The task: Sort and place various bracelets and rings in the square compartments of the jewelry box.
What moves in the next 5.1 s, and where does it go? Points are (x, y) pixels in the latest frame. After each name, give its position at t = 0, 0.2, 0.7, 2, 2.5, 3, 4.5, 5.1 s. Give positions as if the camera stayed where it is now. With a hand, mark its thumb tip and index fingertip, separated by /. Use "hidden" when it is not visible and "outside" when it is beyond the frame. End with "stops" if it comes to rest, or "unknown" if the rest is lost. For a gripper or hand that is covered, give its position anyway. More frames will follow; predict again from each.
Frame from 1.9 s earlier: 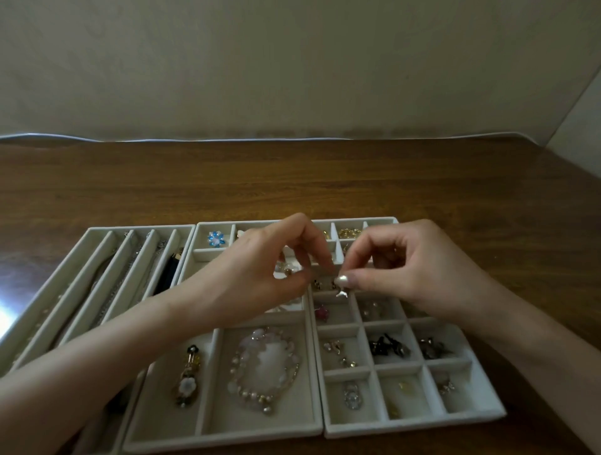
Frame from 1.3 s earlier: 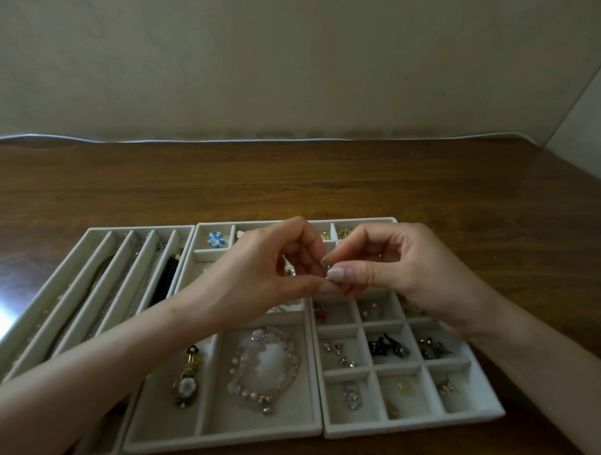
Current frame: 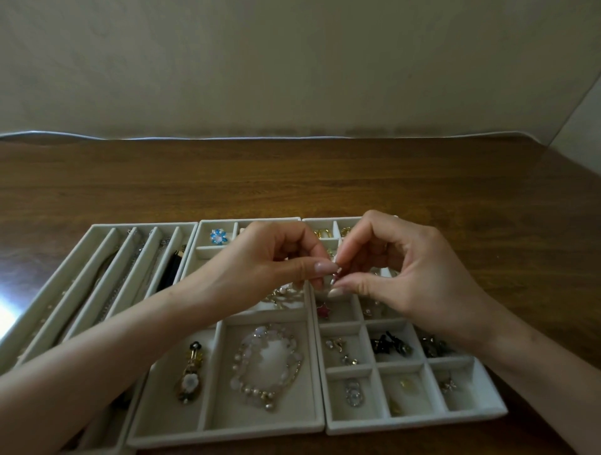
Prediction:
pink star earring: (335, 274) (340, 274) hidden hidden (346, 309) stops
left hand: (337, 272)/(329, 271) (335, 264)/(323, 266) (323, 243)/(316, 255) (314, 294)/(332, 302) (314, 298)/(335, 308) (305, 287)/(325, 304) (301, 259)/(315, 275) (304, 261)/(317, 276)
right hand: (327, 295)/(335, 267) (334, 291)/(336, 269) (321, 316)/(328, 314) (360, 301)/(329, 319) (373, 281)/(343, 300) (349, 310)/(313, 324) (328, 349)/(329, 347) (338, 349)/(337, 347)

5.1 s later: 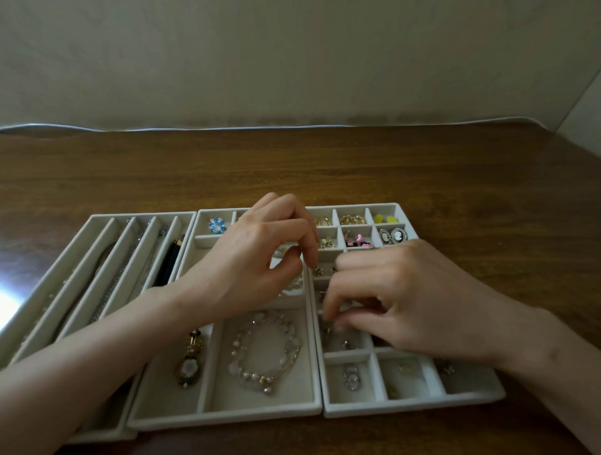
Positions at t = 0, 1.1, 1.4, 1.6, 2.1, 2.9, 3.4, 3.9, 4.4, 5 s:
gold crystal drop earring: (328, 328) (375, 291) (380, 290) (382, 286) (381, 285) (382, 286) (382, 286) (382, 288) (381, 292) (364, 264)
gold crystal drop earring: (347, 344) hidden hidden (356, 325) (340, 311) hidden hidden (332, 336) stops
left hand: (302, 248)/(315, 263) (354, 342)/(347, 323) (358, 332)/(357, 324) (364, 318)/(364, 313) (347, 304)/(371, 301) (359, 328)/(365, 326) (355, 325)/(361, 320) (358, 302)/(355, 295) (357, 288)/(353, 264) (370, 294)/(356, 255)
right hand: (335, 335)/(334, 332) (373, 289)/(375, 288) (376, 282)/(378, 281) (378, 278)/(378, 276) (375, 276)/(377, 278) (373, 273)/(375, 273) (373, 272)/(375, 272) (372, 275)/(375, 273) (375, 283)/(371, 277) (374, 264)/(355, 254)

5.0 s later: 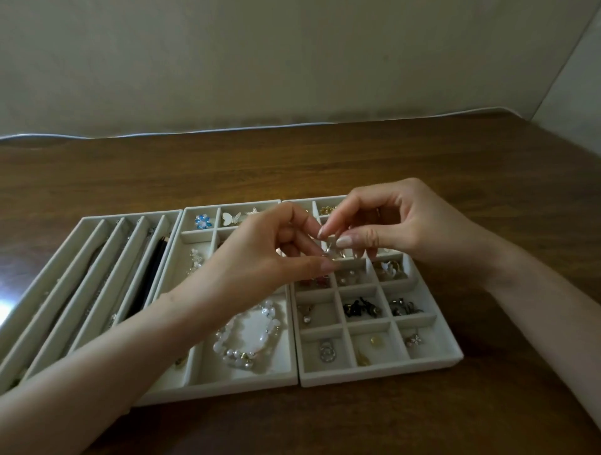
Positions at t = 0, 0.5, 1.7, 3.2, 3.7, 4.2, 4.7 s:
gold crystal drop earring: (332, 246) (319, 259) hidden (319, 315) (325, 315) (323, 313) (328, 311)
left hand: (340, 273)/(328, 240) (323, 272)/(318, 246) (294, 234)/(298, 235) (302, 256)/(306, 253) (330, 285)/(315, 286) (326, 297)/(314, 304) (323, 256)/(321, 287)
right hand: (341, 245)/(325, 237) (322, 271)/(308, 254) (316, 311)/(307, 308) (314, 306)/(303, 299) (335, 276)/(325, 283) (334, 294)/(308, 318) (359, 286)/(349, 289)

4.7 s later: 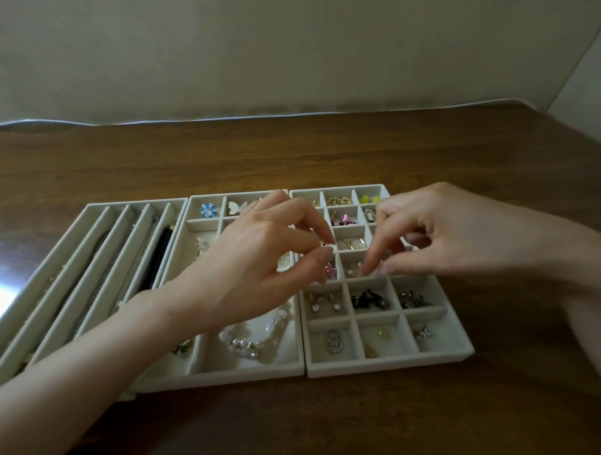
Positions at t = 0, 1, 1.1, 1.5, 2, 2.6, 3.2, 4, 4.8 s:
black star bow earring: (377, 299) (377, 299) (377, 299) (377, 299) hidden hidden hidden (384, 302) (363, 259)
left hand: (333, 247)/(330, 278) (337, 241)/(329, 259) (337, 240)/(329, 258) (336, 242)/(329, 260) (335, 241)/(328, 259) (336, 244)/(329, 261) (310, 285)/(352, 294) (311, 292)/(356, 295) (379, 283)/(362, 235)
right hand: (368, 278)/(358, 280) (353, 310)/(353, 297) (350, 310)/(347, 299) (358, 292)/(360, 285) (342, 293)/(346, 282) (345, 299)/(346, 285) (361, 299)/(360, 298) (360, 299)/(366, 298) (355, 256)/(350, 256)

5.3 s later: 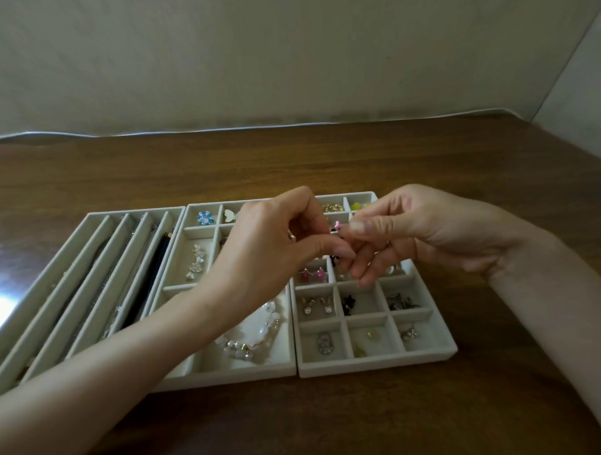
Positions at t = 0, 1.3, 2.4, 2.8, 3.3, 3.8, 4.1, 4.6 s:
black star bow earring: (336, 257) (365, 292) (368, 306) (368, 306) (365, 305) stops
left hand: (360, 250)/(323, 240) (321, 230)/(325, 224) (314, 233)/(326, 227) (300, 250)/(330, 260) (304, 255)/(331, 269) (315, 254)/(337, 272) (342, 263)/(366, 272) (360, 248)/(387, 275)
right hand: (352, 236)/(332, 258) (360, 293)/(352, 290) (361, 288)/(356, 291) (378, 281)/(367, 307) (375, 268)/(361, 299) (391, 276)/(386, 275) (387, 298)/(389, 294) (387, 285)/(401, 281)

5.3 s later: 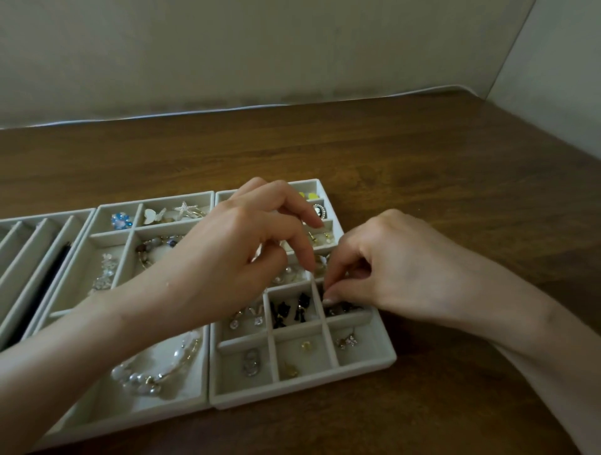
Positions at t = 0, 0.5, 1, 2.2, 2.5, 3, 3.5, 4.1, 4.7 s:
dark silver earring: (333, 306) (335, 284) (337, 254) (334, 267) (337, 296) (337, 309) (338, 307) (336, 308) (332, 304)
left hand: (281, 245)/(314, 272) (286, 242)/(317, 267) (317, 247)/(327, 233) (328, 275)/(333, 261) (334, 299)/(337, 288) (344, 301)/(355, 304) (326, 242)/(327, 256) (261, 256)/(284, 259) (267, 271)/(286, 273)
right hand: (310, 300)/(308, 293) (293, 314)/(306, 300) (334, 248)/(337, 237) (343, 275)/(330, 254) (333, 297)/(334, 291) (352, 213)/(353, 218) (351, 227)/(341, 230) (347, 280)/(317, 312) (342, 339)/(324, 330)

